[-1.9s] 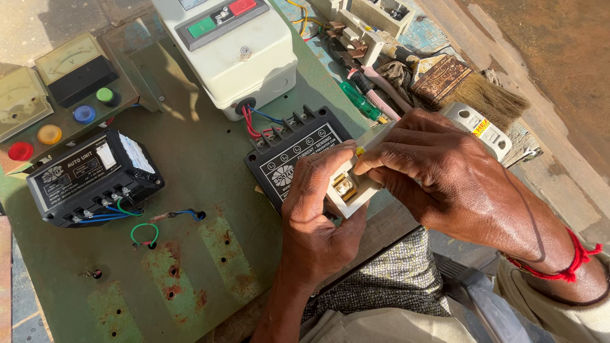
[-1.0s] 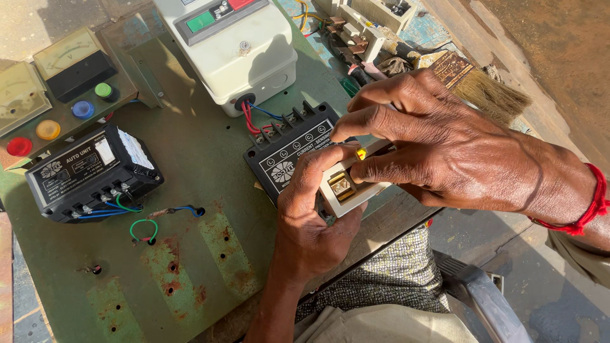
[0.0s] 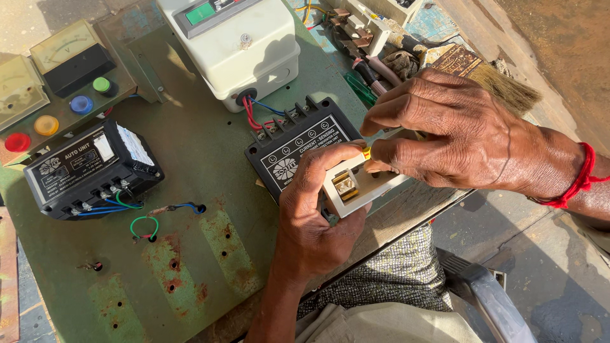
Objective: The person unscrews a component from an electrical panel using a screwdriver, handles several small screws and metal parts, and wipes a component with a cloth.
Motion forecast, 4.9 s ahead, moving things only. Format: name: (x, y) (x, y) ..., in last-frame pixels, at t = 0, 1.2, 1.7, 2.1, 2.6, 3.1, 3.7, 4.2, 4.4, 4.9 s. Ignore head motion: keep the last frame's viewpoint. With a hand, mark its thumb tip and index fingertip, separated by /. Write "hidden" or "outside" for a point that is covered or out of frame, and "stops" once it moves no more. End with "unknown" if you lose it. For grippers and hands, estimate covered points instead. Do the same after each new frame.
white porcelain fuse base with brass contacts: (365, 175) (358, 182) (360, 181) (375, 179) (376, 176) (206, 238) (207, 231) (209, 232) (203, 236) (211, 223)
left hand: (366, 200)/(353, 154) (366, 203)/(352, 150) (370, 204)/(355, 156) (370, 203)/(349, 154) (368, 215)/(328, 167) (240, 252)/(169, 245) (247, 250)/(175, 243) (257, 261)/(182, 249) (236, 279)/(173, 252) (189, 238)/(173, 198)
right hand: (403, 172)/(375, 160) (400, 193)/(366, 179) (397, 175)/(371, 170) (409, 233)/(357, 152) (401, 195)/(363, 130) (246, 245)/(235, 194) (244, 236)/(232, 187) (235, 245)/(229, 193) (222, 256)/(217, 192) (215, 245)/(201, 185)

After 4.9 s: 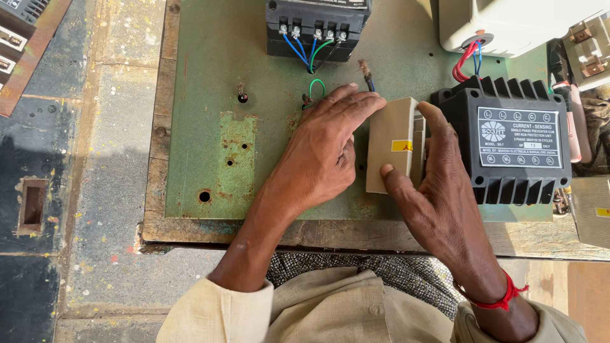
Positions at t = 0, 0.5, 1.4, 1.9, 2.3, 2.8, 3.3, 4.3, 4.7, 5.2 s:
white porcelain fuse base with brass contacts: (396, 146) (399, 148) (397, 154) (396, 151) (385, 149) (378, 150) (373, 151) (385, 159) (407, 162) (434, 160)
green-handled screwdriver with yellow shaft: (599, 153) (599, 153) (599, 153) (599, 153) (599, 153) (599, 153) (599, 153) (599, 153) (599, 153) (586, 135)
left hand: (349, 141)/(380, 94) (351, 142)/(390, 96) (350, 136)/(389, 101) (351, 135)/(387, 99) (354, 132)/(379, 95) (359, 131)/(373, 96) (346, 145)/(372, 87) (360, 209)/(387, 95) (409, 206)/(406, 102) (463, 214)/(480, 156)
right hand: (391, 169)/(422, 104) (409, 166)/(425, 116) (407, 172)/(409, 123) (406, 167)/(417, 117) (388, 168)/(407, 116) (369, 169)/(401, 114) (350, 208)/(408, 111) (397, 235)/(440, 143) (585, 130)/(587, 99) (565, 135)/(572, 110)

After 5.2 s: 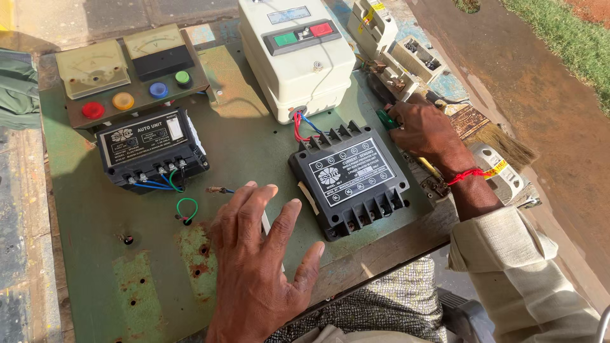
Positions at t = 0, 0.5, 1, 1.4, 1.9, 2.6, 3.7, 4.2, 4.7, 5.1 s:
white porcelain fuse base with brass contacts: (268, 225) (252, 236) (258, 234) (258, 236) (258, 234) (255, 226) stops
green-handled screwdriver with yellow shaft: (398, 131) hidden (219, 210) (235, 215) (236, 222) (241, 230) (226, 240) (216, 249) (221, 253) (224, 247)
left hand: (318, 249)/(295, 205) (240, 209)/(246, 185) (263, 225)/(263, 206) (261, 226)/(261, 208) (258, 226)/(261, 211) (270, 279)/(243, 196) (282, 264)/(237, 188) stops
right hand: (397, 131)/(392, 113) (377, 115)/(407, 60) (230, 195)/(250, 118) (231, 201)/(264, 123) (241, 206)/(273, 139) (255, 219)/(261, 165) (232, 235)/(238, 179) (243, 236)/(240, 183) (238, 233)/(239, 182) (249, 240)/(241, 177)

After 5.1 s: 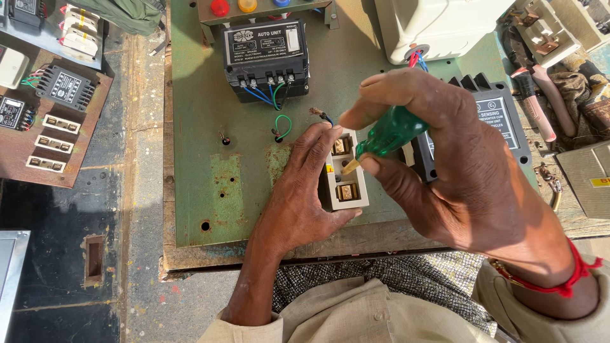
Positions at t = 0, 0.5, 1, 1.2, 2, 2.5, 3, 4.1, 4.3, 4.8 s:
green-handled screwdriver with yellow shaft: (379, 141) (374, 140) (371, 147) (373, 140) (371, 145) (374, 142) (370, 150) (376, 149) (374, 148) (385, 147)
right hand: (360, 167)/(379, 88) (353, 158)/(379, 91) (358, 169)/(373, 99) (346, 161)/(373, 89) (351, 165)/(375, 95) (346, 157)/(383, 99) (359, 170)/(381, 106) (351, 162)/(382, 95) (366, 166)/(383, 107) (366, 165)/(397, 96)

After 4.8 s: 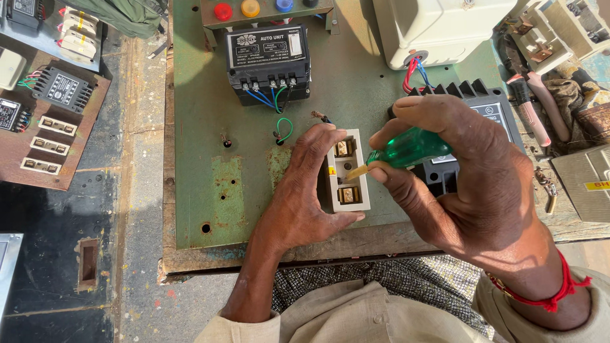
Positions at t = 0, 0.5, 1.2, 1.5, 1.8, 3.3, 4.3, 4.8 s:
green-handled screwdriver with yellow shaft: (396, 153) (390, 156) (378, 158) (375, 155) (376, 153) (387, 158) (363, 169) (362, 168)
left hand: (359, 222)/(341, 133) (359, 221)/(339, 131) (363, 221)/(343, 128) (362, 222)/(344, 129) (361, 223)/(342, 130) (356, 221)/(349, 138) (356, 222)/(352, 144) (355, 223)/(354, 141)
right hand: (375, 171)/(409, 104) (381, 171)/(413, 103) (364, 173)/(406, 113) (367, 175)/(410, 98) (360, 164)/(405, 99) (359, 165)/(413, 110) (361, 180)/(368, 118) (349, 172)/(368, 123)

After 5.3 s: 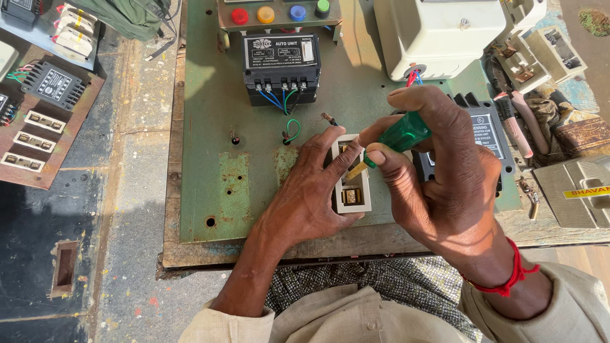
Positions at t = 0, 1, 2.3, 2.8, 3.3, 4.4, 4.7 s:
white porcelain fuse base with brass contacts: (350, 174) (351, 174) (353, 179) (348, 179) (349, 187) (346, 186) (345, 182)
green-handled screwdriver with yellow shaft: (386, 145) (404, 128) (388, 143) (378, 152) (401, 137) (384, 152) (391, 128)
left hand: (356, 223)/(360, 145) (357, 221)/(366, 145) (367, 225)/(354, 136) (364, 226)/(355, 142) (362, 230)/(362, 157) (361, 233)/(359, 163) (360, 228)/(359, 153)
right hand: (372, 152)/(399, 98) (396, 135)/(408, 82) (428, 56)/(412, 110) (401, 72)/(400, 130) (411, 57)/(407, 129) (401, 67)/(400, 129) (404, 59)/(401, 126)

